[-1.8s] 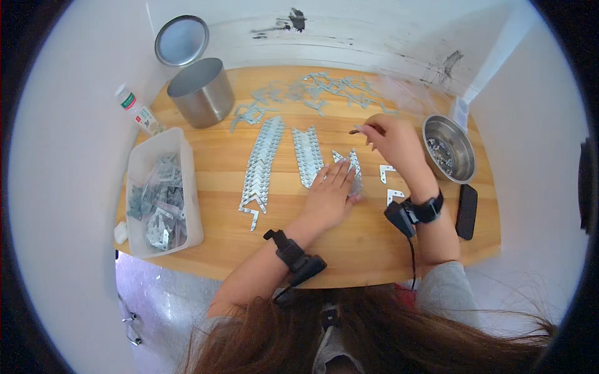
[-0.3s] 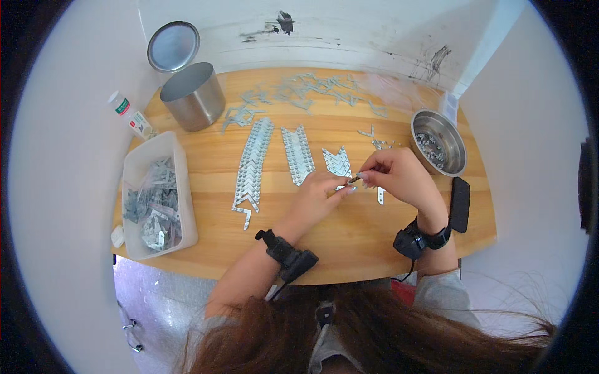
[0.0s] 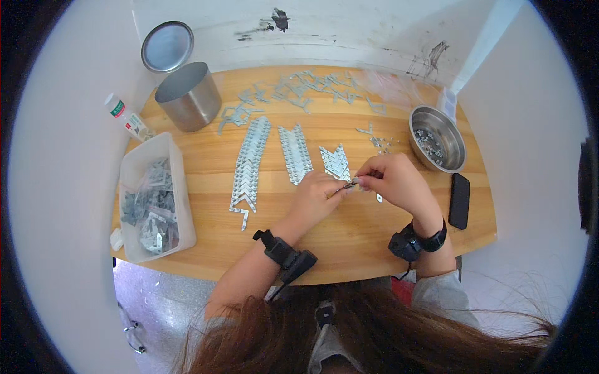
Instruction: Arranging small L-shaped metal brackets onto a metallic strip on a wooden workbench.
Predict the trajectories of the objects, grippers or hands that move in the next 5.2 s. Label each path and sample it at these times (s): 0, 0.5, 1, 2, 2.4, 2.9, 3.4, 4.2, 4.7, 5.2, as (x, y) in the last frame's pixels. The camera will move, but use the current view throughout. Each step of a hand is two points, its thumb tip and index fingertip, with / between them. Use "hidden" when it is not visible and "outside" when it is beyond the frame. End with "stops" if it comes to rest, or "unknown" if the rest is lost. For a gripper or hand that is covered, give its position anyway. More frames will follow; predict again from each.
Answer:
small dark metal tweezers: (350, 185) (349, 185) (348, 184) (332, 147) (332, 148) (333, 145) (337, 145) (335, 161) (340, 150) (333, 147)
left hand: (346, 192)/(346, 186) (343, 190)/(341, 187) (344, 191)/(342, 188) (347, 193)/(339, 165) (349, 192)/(340, 165) unknown
right hand: (361, 181)/(361, 177) (358, 185)/(359, 180) (357, 183)/(358, 180) (336, 145)/(337, 142) (335, 145)/(337, 142) (338, 140)/(340, 140) (343, 140)/(343, 141) (345, 160)/(343, 157) (346, 151)/(344, 147) (339, 144)/(340, 141)

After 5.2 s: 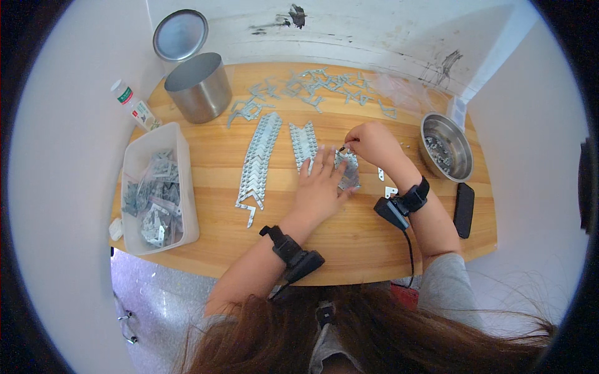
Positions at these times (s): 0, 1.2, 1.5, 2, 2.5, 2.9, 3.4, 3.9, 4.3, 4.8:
small dark metal tweezers: (343, 149) (342, 141) (339, 150) (396, 116) (406, 153) (398, 156) (358, 178) (358, 179) (360, 180) (362, 162)
right hand: (349, 146)/(349, 143) (337, 146)/(347, 144) (341, 144)/(351, 146) (404, 113)/(399, 116) (402, 158)/(405, 153) (395, 162)/(398, 158) (354, 184)/(357, 176) (352, 184)/(353, 176) (358, 183)/(357, 174) (356, 167)/(360, 154)

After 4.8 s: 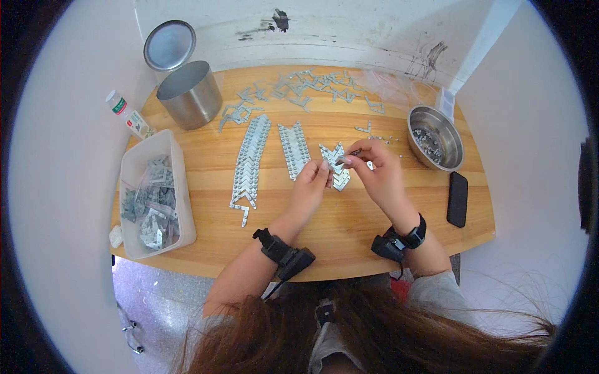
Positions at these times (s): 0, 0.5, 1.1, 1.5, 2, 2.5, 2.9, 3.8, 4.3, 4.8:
small dark metal tweezers: (349, 156) (338, 166) (352, 143) (346, 143) (343, 144) (341, 143) (343, 142) (346, 144) (378, 130) (382, 147)
left hand: (326, 162)/(334, 168) (326, 162)/(334, 168) (333, 174)/(327, 153) (339, 187)/(336, 161) (339, 186)/(337, 161) unknown
right hand: (344, 162)/(347, 149) (341, 166)/(343, 158) (356, 138)/(355, 137) (349, 140)/(348, 138) (346, 140)/(346, 139) (338, 141)/(353, 142) (344, 141)/(351, 139) (346, 142)/(349, 140) (382, 124)/(382, 121) (386, 145)/(387, 144)

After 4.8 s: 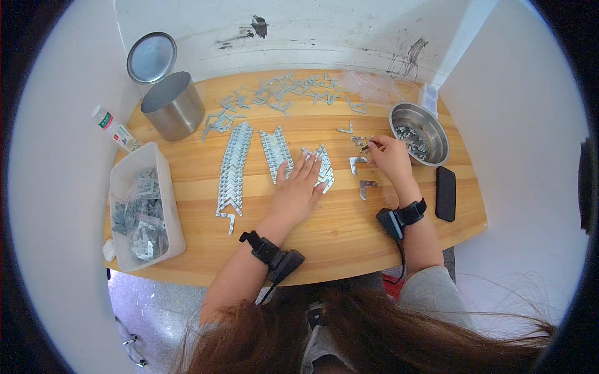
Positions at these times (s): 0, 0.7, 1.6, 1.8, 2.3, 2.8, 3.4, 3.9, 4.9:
small dark metal tweezers: (366, 147) (330, 167) (337, 163) (339, 168) (335, 171) (330, 172) (329, 181) (330, 177) (325, 153)
left hand: (319, 186)/(317, 161) (320, 181)/(320, 175) (320, 179)/(319, 171) (317, 178)/(316, 169) (318, 179)/(315, 168) (322, 182)/(321, 173) (322, 186)/(323, 178) (326, 189)/(326, 178) unknown
right hand: (370, 144)/(371, 144) (338, 163)/(332, 160) (344, 160)/(340, 157) (344, 165)/(343, 163) (339, 167)/(338, 164) (339, 170)/(336, 164) (343, 181)/(333, 177) (338, 177)/(335, 172) (333, 150)/(330, 146)

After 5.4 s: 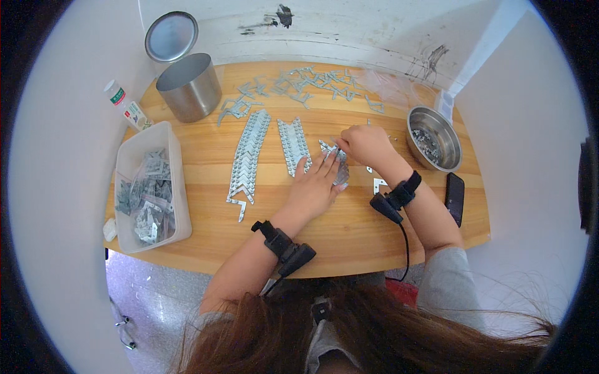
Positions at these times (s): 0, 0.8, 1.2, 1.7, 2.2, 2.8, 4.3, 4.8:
small dark metal tweezers: (339, 145) hidden hidden (336, 144) (371, 126) (371, 134) (337, 162) (332, 165)
left hand: (341, 186)/(336, 160) (333, 187)/(333, 160) (330, 185)/(330, 159) (328, 187)/(329, 160) (327, 186)/(328, 160) (329, 181)/(329, 159) (330, 172)/(326, 167) (330, 174)/(326, 168)
right hand: (339, 144)/(349, 144) (340, 148)/(341, 142) (338, 145)/(341, 145) (336, 139)/(338, 137) (374, 120)/(373, 120) (376, 131)/(373, 130) (347, 159)/(343, 157) (343, 165)/(338, 163)

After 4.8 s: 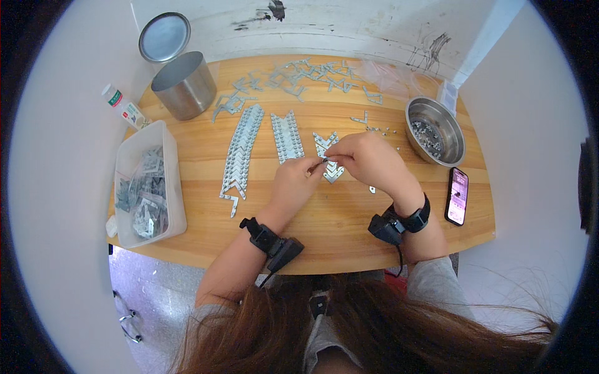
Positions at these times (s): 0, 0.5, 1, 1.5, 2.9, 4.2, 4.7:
small dark metal tweezers: (326, 159) (334, 138) (326, 142) (325, 140) (375, 123) (328, 157) (331, 172)
left hand: (324, 168)/(320, 162) (318, 165)/(314, 144) (335, 181)/(327, 150) (336, 180)/(328, 150) (329, 173)/(322, 148) (326, 165)/(327, 159) (332, 179)/(328, 175)
right hand: (336, 159)/(331, 157) (341, 136)/(338, 135) (332, 137)/(330, 136) (327, 138)/(330, 138) (375, 123)/(373, 120) (338, 153)/(334, 147) (340, 171)/(334, 169)

